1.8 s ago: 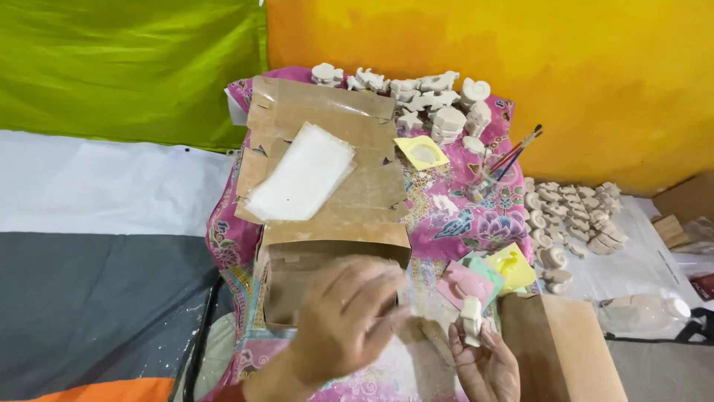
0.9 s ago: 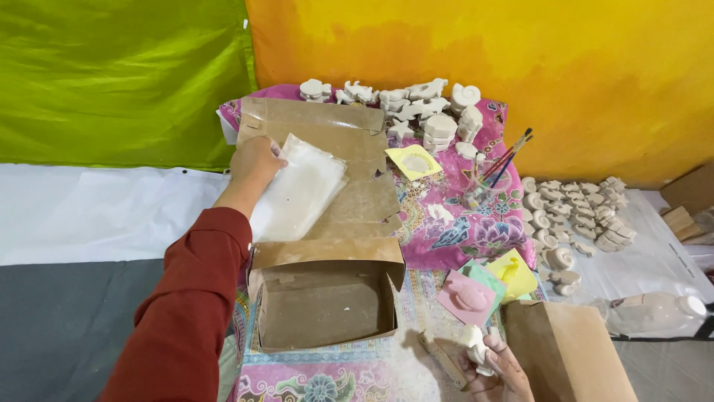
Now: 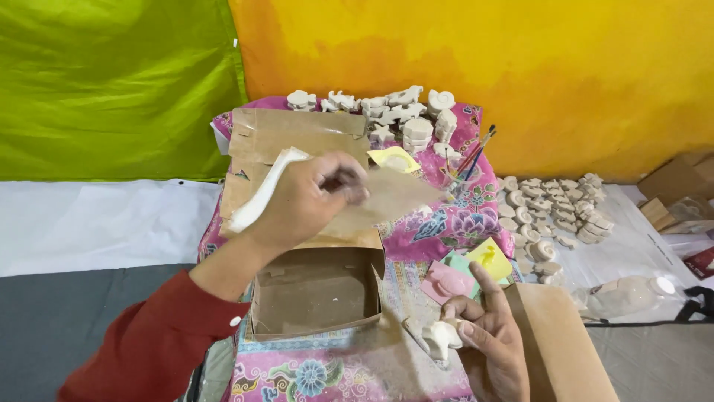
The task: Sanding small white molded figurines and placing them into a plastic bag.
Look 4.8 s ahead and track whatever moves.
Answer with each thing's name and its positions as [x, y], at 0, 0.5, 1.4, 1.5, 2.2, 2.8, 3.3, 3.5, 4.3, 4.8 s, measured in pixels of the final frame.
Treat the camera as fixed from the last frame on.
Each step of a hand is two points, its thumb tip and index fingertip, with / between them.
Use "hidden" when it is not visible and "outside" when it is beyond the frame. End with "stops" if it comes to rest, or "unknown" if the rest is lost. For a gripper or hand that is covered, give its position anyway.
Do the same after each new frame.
small white molded figurine: [442, 338] [525, 365] outside outside [431, 393] [423, 388] [471, 343] [476, 341] hidden hidden
clear plastic bag: [393, 194] [449, 318] [414, 369] [412, 369] [404, 381] [402, 357] [414, 360] [413, 357] [415, 355] [423, 350]
left hand: [366, 195]/[365, 183] [388, 355]/[397, 290] [401, 364]/[371, 358] [408, 373]/[391, 366] [388, 364]/[392, 373] [387, 335]/[387, 334] [383, 333]/[398, 324] [390, 335]/[402, 325] [400, 336]/[410, 334] [420, 341]/[414, 336]
right hand: [461, 324]/[474, 264] [528, 341]/[488, 317] outside/[465, 345] outside/[435, 357] [432, 389]/[431, 372] [427, 390]/[433, 378] [485, 343]/[462, 324] [479, 354]/[472, 321] [427, 338]/[418, 325] [438, 340]/[426, 329]

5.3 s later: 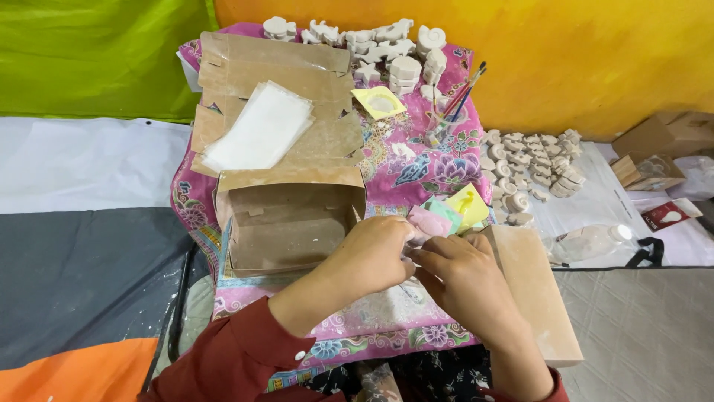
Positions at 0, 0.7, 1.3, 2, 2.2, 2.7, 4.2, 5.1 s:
small white molded figurine: hidden hidden [381, 270] [351, 273] [342, 278] [335, 273] [383, 273] [384, 277]
clear plastic bag: [411, 268] [424, 239] [424, 240] [399, 246] [402, 260] [380, 249] [383, 305] [381, 302]
left hand: [405, 266]/[411, 251] [414, 240]/[424, 216] [386, 281]/[368, 249] [361, 284]/[355, 269] [351, 291]/[344, 286] [341, 279]/[338, 267] [360, 294]/[370, 280] [359, 340]/[364, 329]
right hand: [417, 272]/[407, 253] [390, 263]/[394, 281] [407, 270]/[410, 256] [479, 228]/[481, 224] [465, 236]/[462, 197] [422, 232]/[417, 190] [397, 344]/[390, 338] [402, 339]/[403, 338]

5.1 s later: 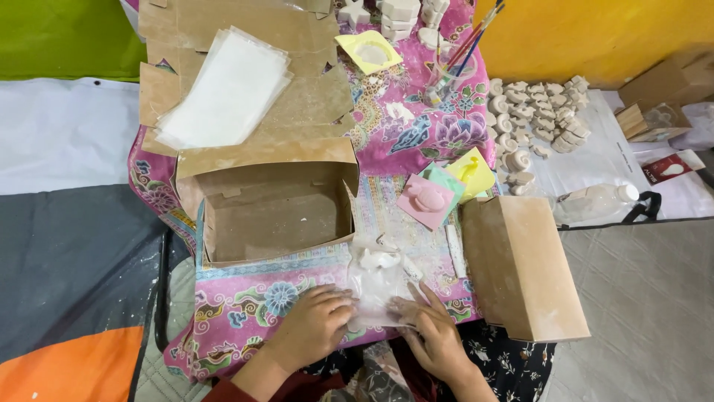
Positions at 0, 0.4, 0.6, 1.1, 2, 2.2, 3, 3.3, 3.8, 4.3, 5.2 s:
small white molded figurine: [379, 258] [378, 260] [377, 260] [378, 259] [378, 286] [378, 283] [377, 281] [384, 282] [386, 268] [386, 265] [323, 233]
clear plastic bag: [377, 286] [377, 279] [375, 280] [376, 279] [380, 287] [379, 284] [378, 283] [385, 283] [387, 269] [384, 270] [324, 234]
left hand: [355, 327]/[359, 314] [356, 305]/[354, 288] [357, 316]/[357, 294] [357, 310]/[355, 303] [359, 277]/[358, 268] [360, 270]/[354, 269] [348, 263]/[353, 261] [372, 277]/[376, 274] [371, 276]/[375, 267] [381, 276]/[383, 265] [260, 245]/[247, 227]
right hand: [400, 325]/[402, 325] [403, 308]/[398, 298] [393, 321]/[392, 294] [393, 317]/[392, 304] [410, 286]/[406, 286] [404, 276]/[401, 276] [400, 271]/[402, 270] [400, 269]/[402, 271] [413, 266]/[411, 265] [389, 271]/[393, 273] [315, 254]/[326, 210]

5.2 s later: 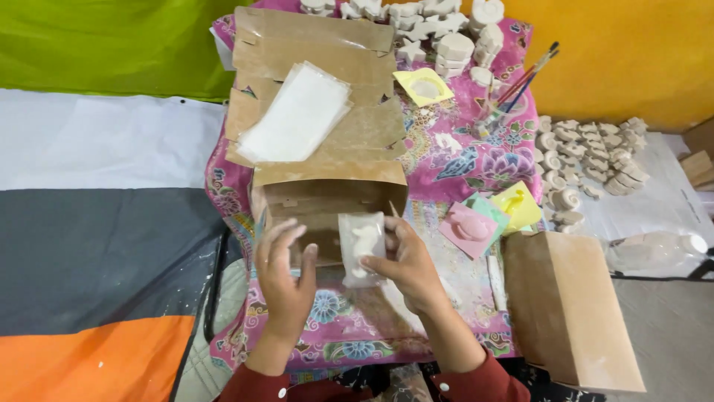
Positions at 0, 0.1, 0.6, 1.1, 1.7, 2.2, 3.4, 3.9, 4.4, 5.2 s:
small white molded figurine: [363, 248] [341, 235] [290, 234] [287, 234] [286, 232] [284, 230] [277, 237] stops
clear plastic bag: [363, 249] [340, 238] [289, 233] [288, 235] [285, 232] [283, 232] [277, 239] stops
white molded animal figurine: [440, 25] [440, 25] [440, 25] [440, 25] [440, 25] [440, 25] hidden hidden outside [408, 281]
left hand: [316, 247]/[305, 230] [286, 244]/[267, 226] [260, 249]/[253, 230] [263, 250]/[256, 229] [267, 247]/[258, 227] [292, 244]/[285, 231] [339, 259]/[338, 255] unknown
right hand: [361, 262]/[373, 224] [336, 247]/[350, 213] [273, 236]/[295, 218] [282, 239]/[298, 218] [283, 237]/[285, 233] [416, 220]/[414, 215] [394, 14]/[385, 15] [424, 6]/outside outside [419, 286]/[421, 288]

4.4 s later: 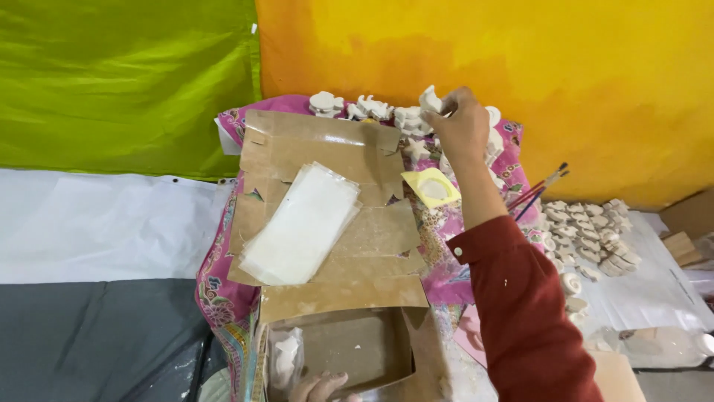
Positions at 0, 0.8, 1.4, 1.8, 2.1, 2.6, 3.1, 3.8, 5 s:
white molded animal figurine: [432, 103] outside outside outside outside outside outside outside outside
right hand: [431, 114]/[447, 112] outside outside outside outside outside outside outside outside/[496, 399]

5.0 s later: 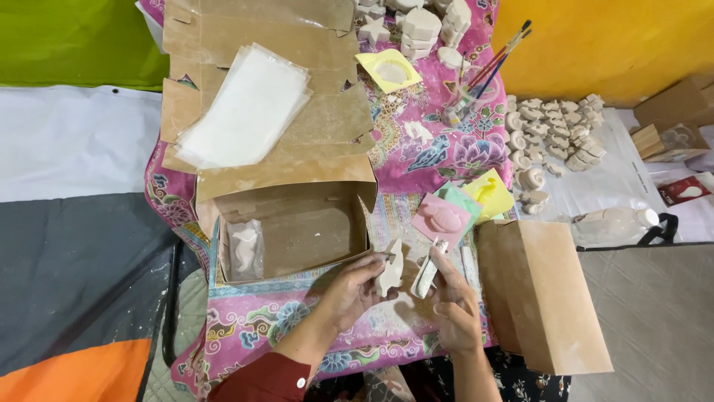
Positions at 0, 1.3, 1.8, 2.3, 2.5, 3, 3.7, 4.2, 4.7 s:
white molded animal figurine: [390, 269] [383, 274] [401, 247] [395, 238] [395, 245] [396, 246] [394, 242] [392, 240] [392, 234]
small sanding stick: [428, 270] [403, 257] [411, 244] [401, 236] [407, 229] [401, 235] [400, 238] [393, 248] [395, 245]
left hand: [385, 266]/[397, 259] [375, 258]/[395, 260] [384, 237]/[390, 231] [391, 225]/[402, 228] [391, 228]/[399, 224] [389, 234]/[395, 237] [386, 233]/[388, 228] [383, 231]/[393, 225] [388, 227]/[400, 221]
right hand: [436, 303]/[435, 254] [407, 270]/[409, 262] [415, 253]/[417, 244] [407, 242]/[410, 230] [411, 242]/[414, 230] [407, 241]/[411, 231] [404, 242]/[408, 236] [400, 249]/[402, 242] [400, 251]/[401, 242]

